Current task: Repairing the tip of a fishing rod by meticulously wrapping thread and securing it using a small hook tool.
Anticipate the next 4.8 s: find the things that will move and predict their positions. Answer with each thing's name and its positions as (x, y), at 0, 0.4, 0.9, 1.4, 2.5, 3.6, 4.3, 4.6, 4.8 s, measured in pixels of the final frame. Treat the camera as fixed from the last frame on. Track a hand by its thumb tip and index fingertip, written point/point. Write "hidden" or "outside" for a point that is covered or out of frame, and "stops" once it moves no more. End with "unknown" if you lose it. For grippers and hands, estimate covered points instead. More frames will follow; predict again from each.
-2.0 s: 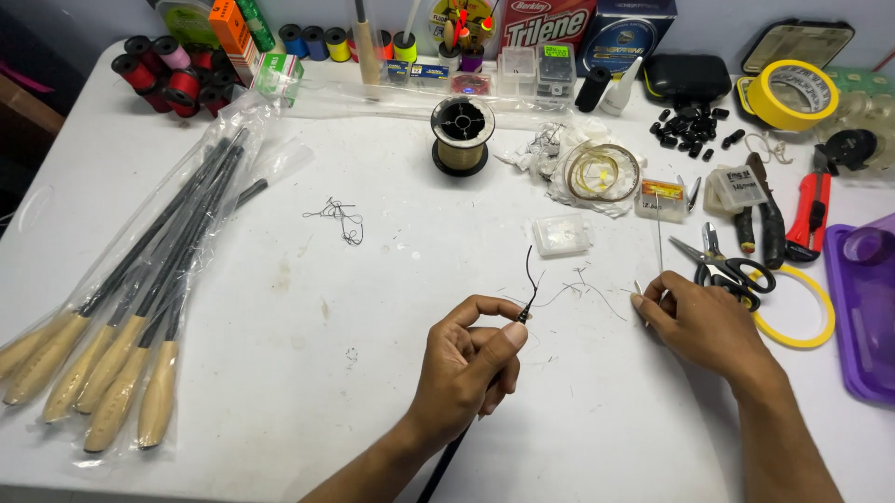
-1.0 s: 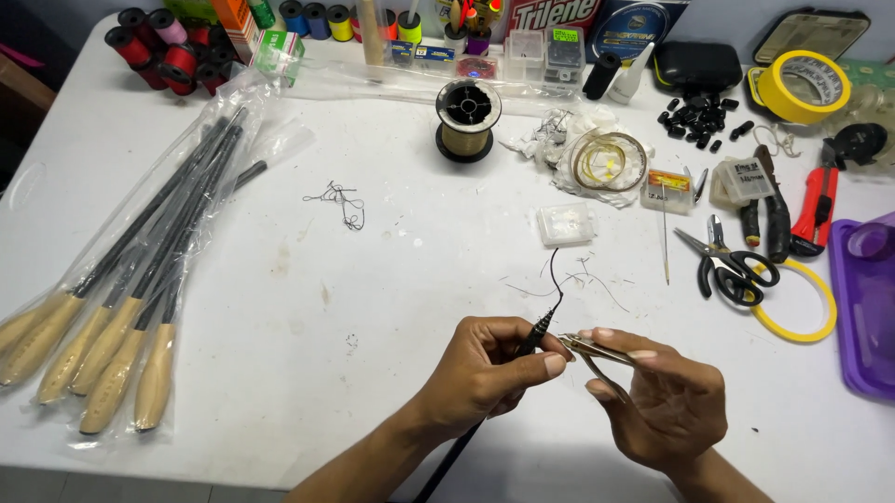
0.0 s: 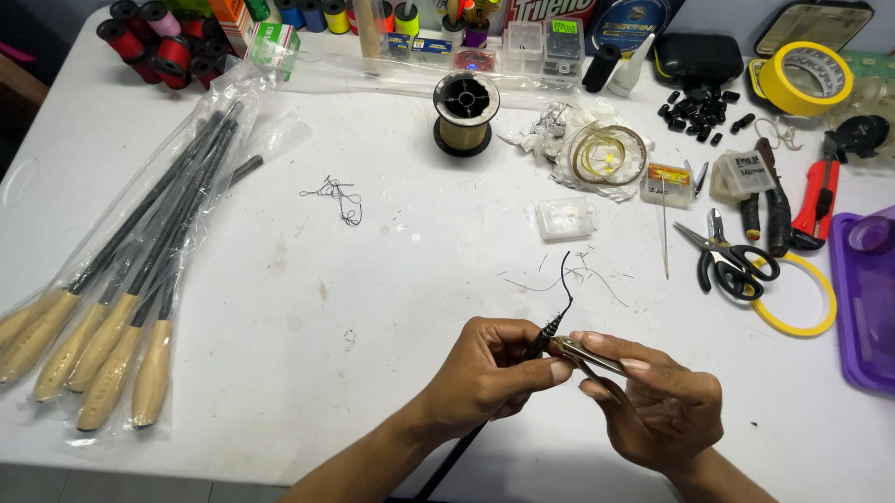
black fishing rod: (533, 351) (530, 352) (494, 323) (511, 331) (532, 369) (549, 347) (549, 385) (564, 363) (550, 376)
metal nail clipper: (585, 358) (596, 351) (637, 325) (656, 324) stops
left hand: (567, 369)/(561, 371) (568, 364)/(572, 366) (533, 324)/(537, 327) (546, 333)/(551, 335) (561, 349)/(539, 315) (555, 339)/(573, 325) (571, 343)/(588, 368) (567, 361)/(570, 348) (585, 366)/(575, 343)
right hand: (593, 394)/(638, 371) (599, 390)/(651, 365) (614, 312)/(636, 296) (588, 353)/(535, 320) (603, 357)/(605, 366) (600, 357)/(610, 304) (594, 360)/(583, 335) (597, 352)/(588, 337) (595, 345)/(590, 331)

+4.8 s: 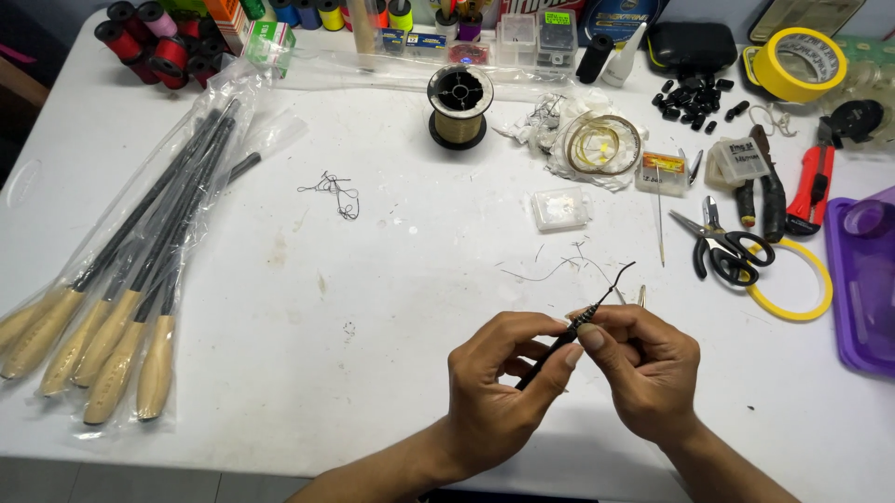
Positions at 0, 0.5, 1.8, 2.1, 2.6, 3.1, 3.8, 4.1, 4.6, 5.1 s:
black fishing rod: (541, 363) (566, 345) (564, 340) (563, 339) (561, 341) (558, 341) (561, 339) (558, 339) (557, 340) (562, 358)
left hand: (573, 351)/(563, 329) (562, 341)/(561, 336) (554, 340)/(552, 338) (555, 342)/(553, 337) (551, 337)/(553, 334) (552, 336)/(549, 332) (553, 333)/(551, 329) (551, 332)/(549, 330) (549, 334)/(547, 329) (554, 341)/(557, 344)
right hand: (586, 333)/(582, 319) (585, 339)/(585, 331) (603, 353)/(595, 334) (601, 353)/(594, 340) (598, 352)/(592, 339) (592, 349)/(589, 339) (594, 348)/(588, 341) (590, 354)/(583, 344) stops

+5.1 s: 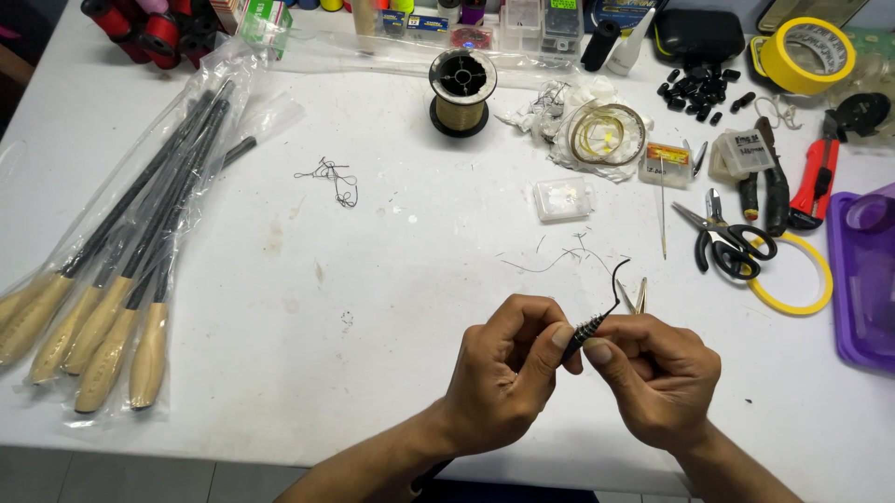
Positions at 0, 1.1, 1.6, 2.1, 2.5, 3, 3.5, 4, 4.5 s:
black fishing rod: (568, 351) (529, 342) (530, 305) (532, 307) (533, 312) (526, 318) (530, 322) (532, 329) (539, 337)
left hand: (562, 334)/(564, 336) (558, 332)/(557, 304) (535, 315)/(545, 287) (523, 311)/(545, 290) (533, 317)/(560, 298) (544, 326)/(534, 319) (550, 330)/(535, 321) (558, 336)/(546, 314) (571, 344)/(562, 316)
right hand: (593, 344)/(589, 335) (619, 330)/(615, 334) (630, 322)/(628, 324) (631, 319)/(628, 318) (628, 321)/(625, 322) (629, 320)/(627, 319) (626, 320)/(625, 321) (622, 324)/(621, 325) (616, 329)/(615, 330)

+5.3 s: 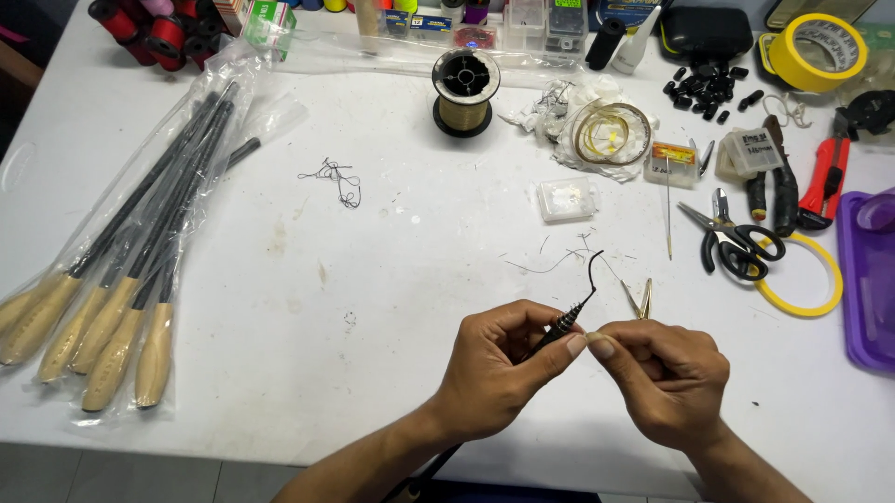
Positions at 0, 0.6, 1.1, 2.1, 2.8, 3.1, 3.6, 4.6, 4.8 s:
black fishing rod: (541, 344) (538, 335) (525, 335) (525, 328) (528, 332) (528, 332) (526, 328) (487, 297) (489, 296)
metal nail clipper: (640, 302) (640, 302) (640, 302) (608, 306) (580, 317) (578, 319) (577, 320) (636, 308) (636, 308)
long thin metal needle tool: (667, 211) (667, 211) (667, 211) (667, 211) (667, 211) (667, 211) (667, 211) (667, 199) (651, 203)
left hand: (579, 341)/(579, 339) (573, 332)/(567, 346) (561, 332)/(555, 345) (560, 312)/(560, 328) (550, 317)/(555, 314) (549, 318)/(555, 318) (549, 316)/(551, 316) (518, 277)/(517, 294) (518, 276)/(517, 293)
right hand: (597, 340)/(597, 348) (589, 344)/(586, 348) (698, 246)/(704, 227) (618, 337)/(646, 279) (579, 352)/(601, 309) (579, 349)/(594, 313) (583, 347)/(590, 316) (669, 210)/(681, 220) (654, 219)/(660, 221)

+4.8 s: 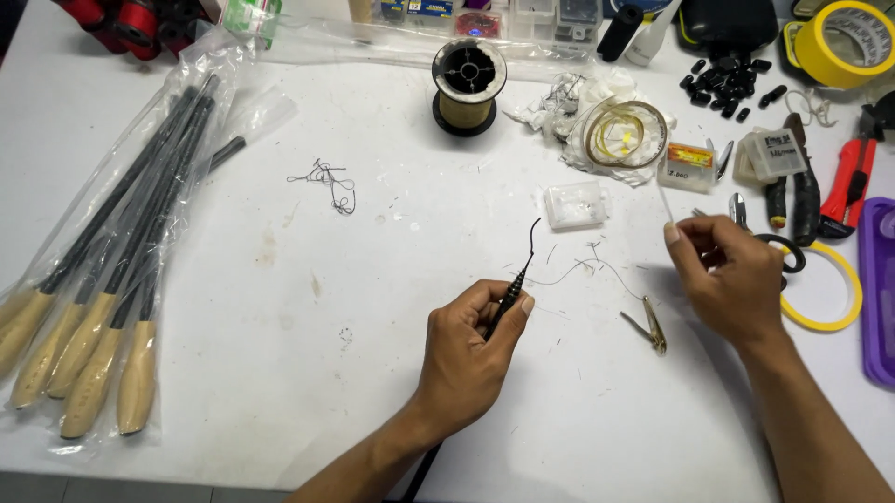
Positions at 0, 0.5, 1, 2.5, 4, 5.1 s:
black fishing rod: (495, 321) (503, 318) (504, 319) (502, 338) (512, 334) (503, 331)
long thin metal needle tool: (668, 214) (635, 225) (633, 226) (580, 330) (688, 193) (687, 219)
left hand: (528, 301)/(526, 319) (533, 305)/(531, 324) (535, 306)/(533, 323) (539, 314)/(540, 328) (546, 321)/(541, 338) (540, 315)/(538, 331)
right hand: (672, 232)/(677, 233) (650, 236)/(653, 237) (648, 236)/(651, 238) (628, 347)/(646, 346) (676, 204)/(693, 228) (628, 327)/(654, 317)

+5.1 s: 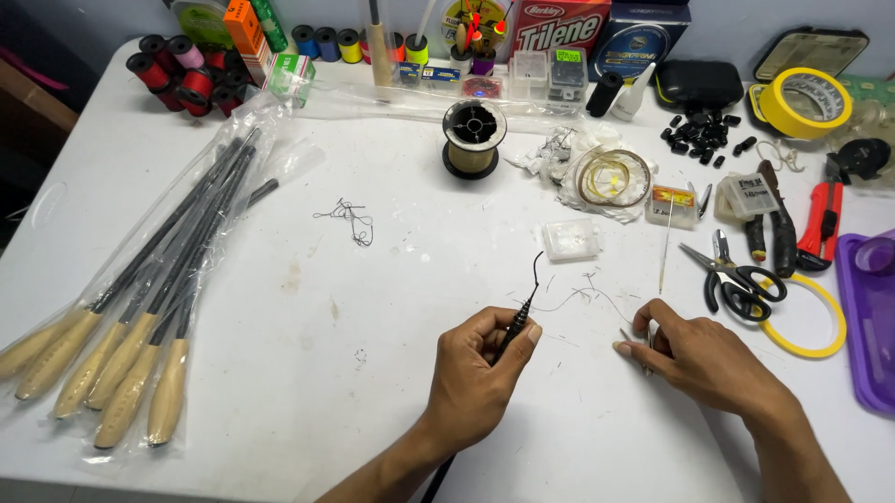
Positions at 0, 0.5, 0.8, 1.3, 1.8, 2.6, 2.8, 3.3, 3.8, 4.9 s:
black fishing rod: (503, 344) (504, 349) (503, 348) (504, 351) (517, 354) (536, 367) (536, 367) (539, 368) (541, 368) (559, 385)
metal nail clipper: (640, 351) (640, 351) (640, 350) (629, 331) (633, 344) (591, 377) (590, 377) (591, 379) (592, 375) hidden
left hand: (536, 329)/(535, 344) (525, 326)/(530, 318) (527, 328)/(527, 312) (529, 329)/(527, 312) (555, 351)/(551, 339) (573, 377)/(573, 378) (574, 379)/(572, 379) (576, 381)/(569, 385) (581, 380)/(581, 378) (589, 383)/(587, 382)
right hand: (621, 349)/(645, 341) (622, 348)/(647, 348) (622, 348)/(648, 349) (626, 335)/(642, 352) (640, 364)/(672, 313) (590, 408)/(639, 391) (590, 409)/(640, 393) (591, 404)/(639, 398) (592, 401)/(643, 396) (598, 359)/(593, 353)

